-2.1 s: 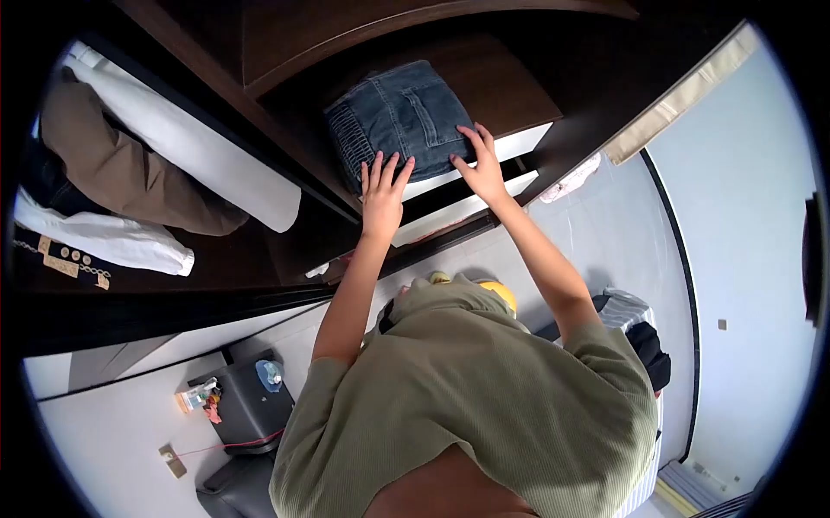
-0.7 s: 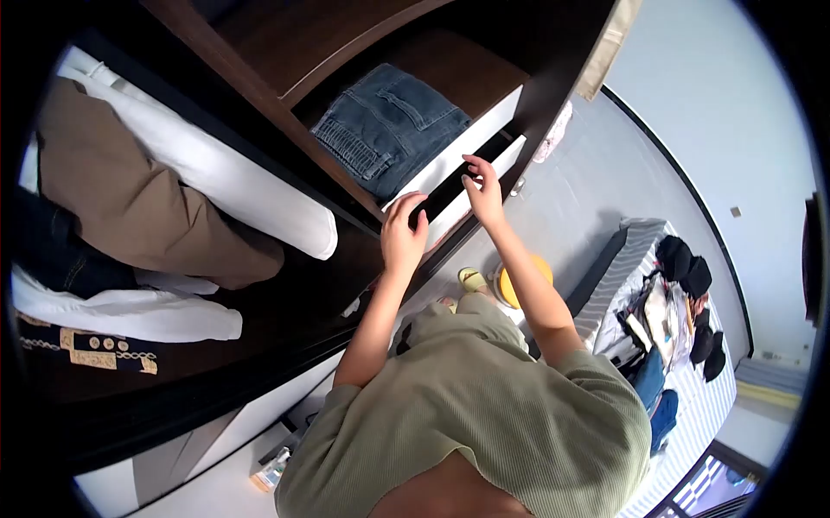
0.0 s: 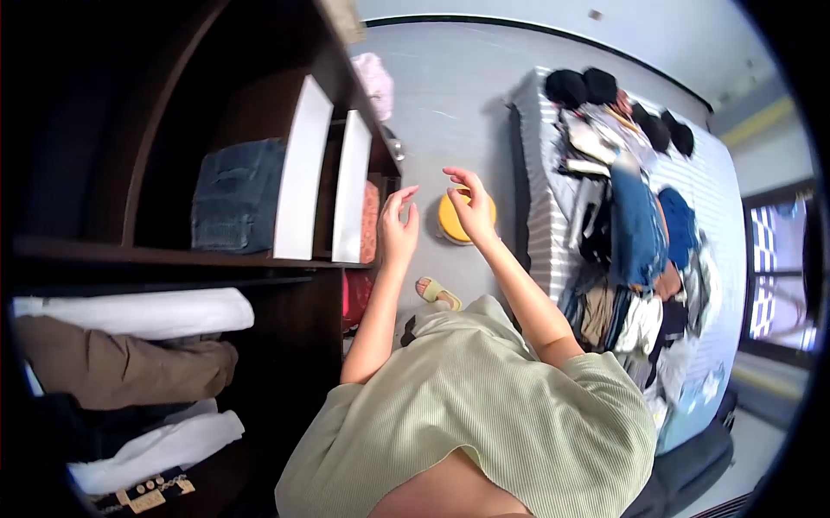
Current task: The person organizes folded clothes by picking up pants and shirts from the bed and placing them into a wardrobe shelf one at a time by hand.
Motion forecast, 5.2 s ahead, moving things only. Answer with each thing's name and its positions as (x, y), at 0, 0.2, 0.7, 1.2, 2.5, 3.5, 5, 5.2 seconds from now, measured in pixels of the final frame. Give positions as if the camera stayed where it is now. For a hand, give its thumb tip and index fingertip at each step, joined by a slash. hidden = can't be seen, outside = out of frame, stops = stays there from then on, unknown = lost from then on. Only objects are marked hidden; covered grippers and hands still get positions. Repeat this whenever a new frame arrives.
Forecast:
folded gray pants: (635, 372) (635, 372) (635, 372) (635, 372) (629, 396) (645, 386) (427, 193) (379, 195)
left hand: (414, 205)/(414, 190) (487, 224)/(492, 210) (606, 330)/(616, 324) (619, 382)/(626, 382) (640, 354)/(633, 357) (647, 377)/(658, 351) (392, 233)/(354, 209) (352, 242)/(315, 228)
right hand: (451, 192)/(447, 172) (524, 224)/(525, 207) (609, 349)/(617, 337) (611, 408)/(620, 403) (620, 420)/(618, 420) (626, 426)/(641, 418) (486, 240)/(505, 194) (443, 229)/(457, 182)

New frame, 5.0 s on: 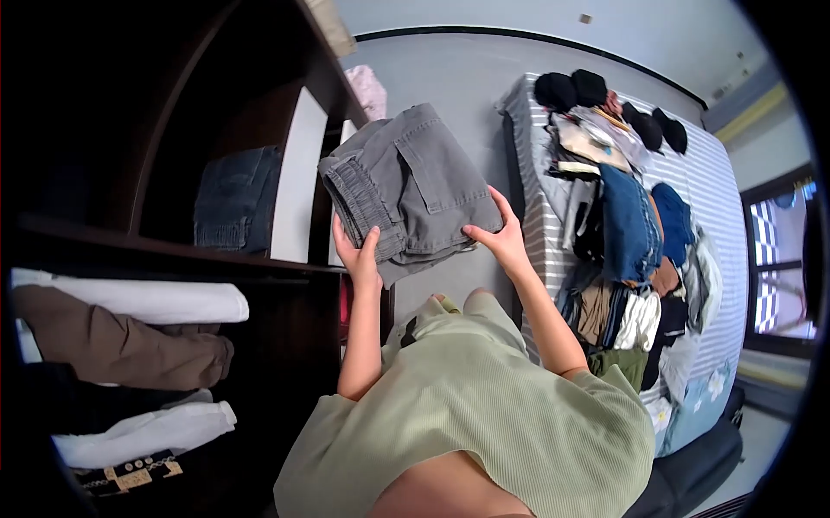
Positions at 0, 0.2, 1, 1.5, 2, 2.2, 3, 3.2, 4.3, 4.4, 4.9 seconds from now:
folded gray pants: (410, 190) (363, 194) (242, 171) (219, 190) (223, 188) (221, 189) (223, 198) (223, 196) (234, 200) stops
left hand: (377, 227)/(343, 206) (341, 237)/(307, 226) (254, 210)/(221, 212) (224, 220)/(196, 229) (229, 228)/(214, 223) (228, 224)/(212, 218) (244, 224)/(222, 221) (244, 223)/(222, 221) (295, 199)/(294, 187) (310, 199)/(312, 189) (420, 196)/(431, 187)
right hand: (466, 231)/(484, 188) (425, 222)/(438, 178) (286, 154)/(274, 126) (249, 168)/(240, 152) (255, 160)/(243, 146) (257, 156)/(241, 141) (256, 170)/(238, 151) (255, 166)/(240, 151) (333, 174)/(321, 161) (351, 180)/(341, 165) (461, 217)/(453, 198)

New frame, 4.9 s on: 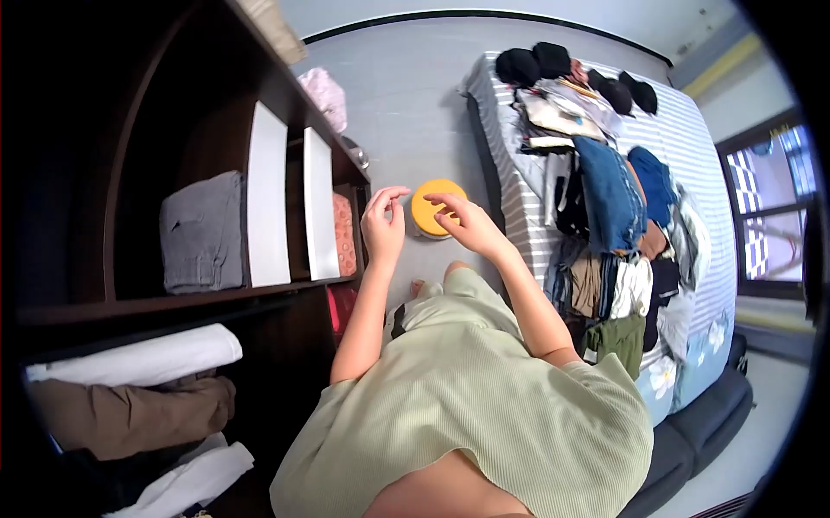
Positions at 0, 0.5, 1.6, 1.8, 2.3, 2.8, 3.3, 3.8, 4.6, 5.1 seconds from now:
folded olive green pants: (615, 343) (615, 343) (612, 355) (614, 355) (628, 360) (631, 366) (638, 371) (660, 341) (606, 257) (505, 226)
left hand: (394, 203)/(404, 192) (558, 230)/(568, 230) (604, 345)/(611, 319) (602, 343)/(607, 318) (632, 339)/(622, 330) (634, 337)/(625, 344) (653, 352)/(646, 351) (649, 340)/(650, 310) (588, 304)/(569, 253) (492, 287)/(455, 242)
right hand: (440, 218)/(429, 199) (572, 270)/(571, 249) (598, 383)/(601, 392) (607, 382)/(603, 383) (624, 387)/(619, 379) (630, 394)/(626, 388) (629, 399)/(630, 389) (644, 385)/(656, 370) (623, 309)/(630, 275) (560, 272)/(554, 235)

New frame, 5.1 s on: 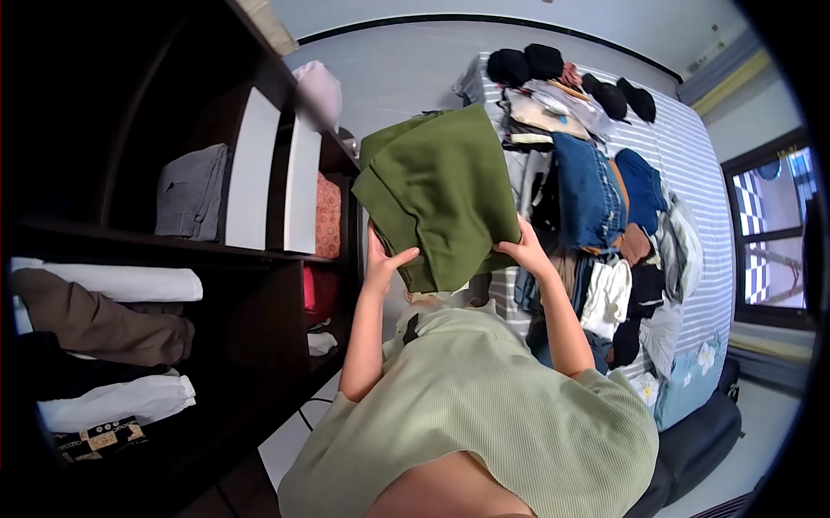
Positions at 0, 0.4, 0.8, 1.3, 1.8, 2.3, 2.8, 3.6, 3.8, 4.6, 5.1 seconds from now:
folded olive green pants: (437, 196) (343, 188) (281, 176) (207, 153) (174, 177) (178, 191) (180, 189) stops
left hand: (417, 252)/(387, 208) (328, 242)/(298, 212) (274, 225)/(241, 209) (204, 179)/(178, 185) (157, 198)/(135, 218) (159, 219)/(135, 229) (173, 190)/(156, 191) (193, 191)/(176, 185) (205, 197)/(189, 188) (218, 209)/(215, 197) (284, 186)/(286, 175)
right hand: (498, 248)/(494, 210) (407, 216)/(395, 186) (342, 179)/(325, 152) (256, 127)/(238, 117) (193, 143)/(178, 144) (186, 159)/(179, 166) (192, 151)/(184, 154) (197, 166)/(182, 161) (207, 160)/(192, 156) (225, 171)/(217, 167) (312, 167)/(305, 154)

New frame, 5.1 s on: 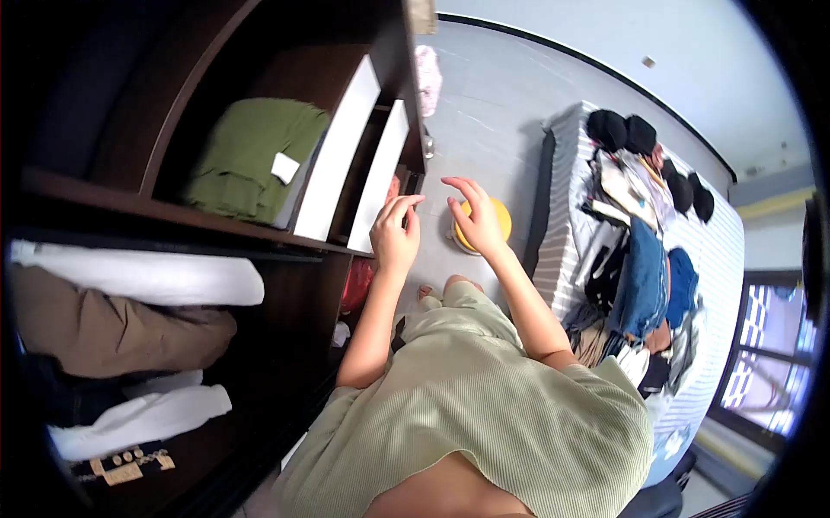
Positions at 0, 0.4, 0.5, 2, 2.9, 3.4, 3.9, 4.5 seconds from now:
folded slate blue pants: hidden (574, 423) (574, 423) (574, 423) (564, 438) (571, 444) (586, 436) (613, 404)
left hand: (411, 210)/(418, 198) (502, 230)/(514, 223) (531, 251)/(542, 245) (557, 406)/(552, 399) (551, 421)/(550, 410) (579, 440)/(573, 428) (618, 446)/(610, 442) (651, 399)/(646, 403)
right hand: (453, 201)/(448, 182) (534, 244)/(536, 225) (557, 266)/(562, 248) (552, 452)/(559, 457) (568, 461)/(574, 460) (578, 461)/(578, 463) (577, 452)/(574, 439) (615, 425)/(611, 407)

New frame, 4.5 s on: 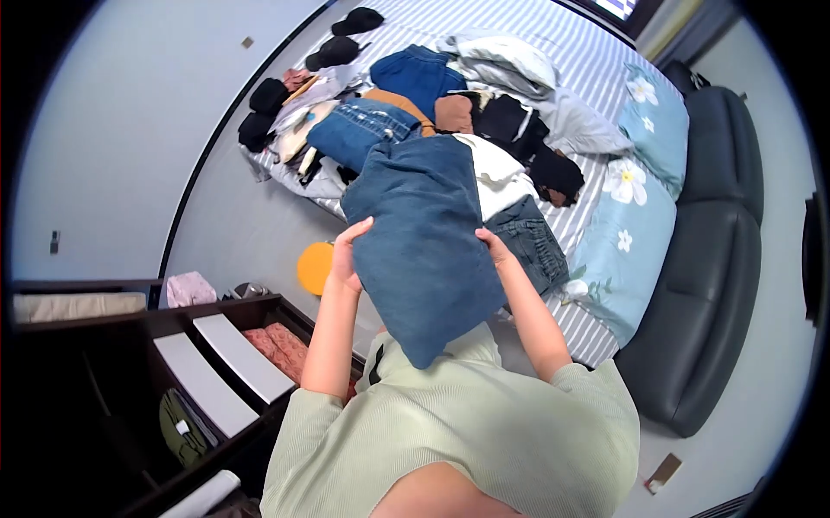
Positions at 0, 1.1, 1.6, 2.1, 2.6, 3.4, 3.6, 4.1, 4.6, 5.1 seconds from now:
folded slate blue pants: (421, 242) (287, 295) (226, 328) (192, 365) (148, 376) (142, 427) (150, 436) (162, 438) (169, 442) (159, 439)
left hand: (366, 220)/(390, 217) (279, 340)/(249, 318) (233, 369)/(207, 359) (211, 398)/(193, 404) (169, 401)/(158, 418) (159, 448)/(158, 471) (169, 458)/(159, 473) (173, 448)/(167, 457) (179, 449)/(177, 459) (176, 439)/(169, 445)
right hand: (474, 233)/(452, 231) (332, 274)/(326, 241) (250, 306)/(242, 272) (203, 331)/(191, 307) (151, 338)/(142, 326) (134, 399)/(127, 398) (141, 413)/(137, 414) (154, 416)/(152, 419) (165, 439)/(160, 438) (157, 405)/(150, 406)

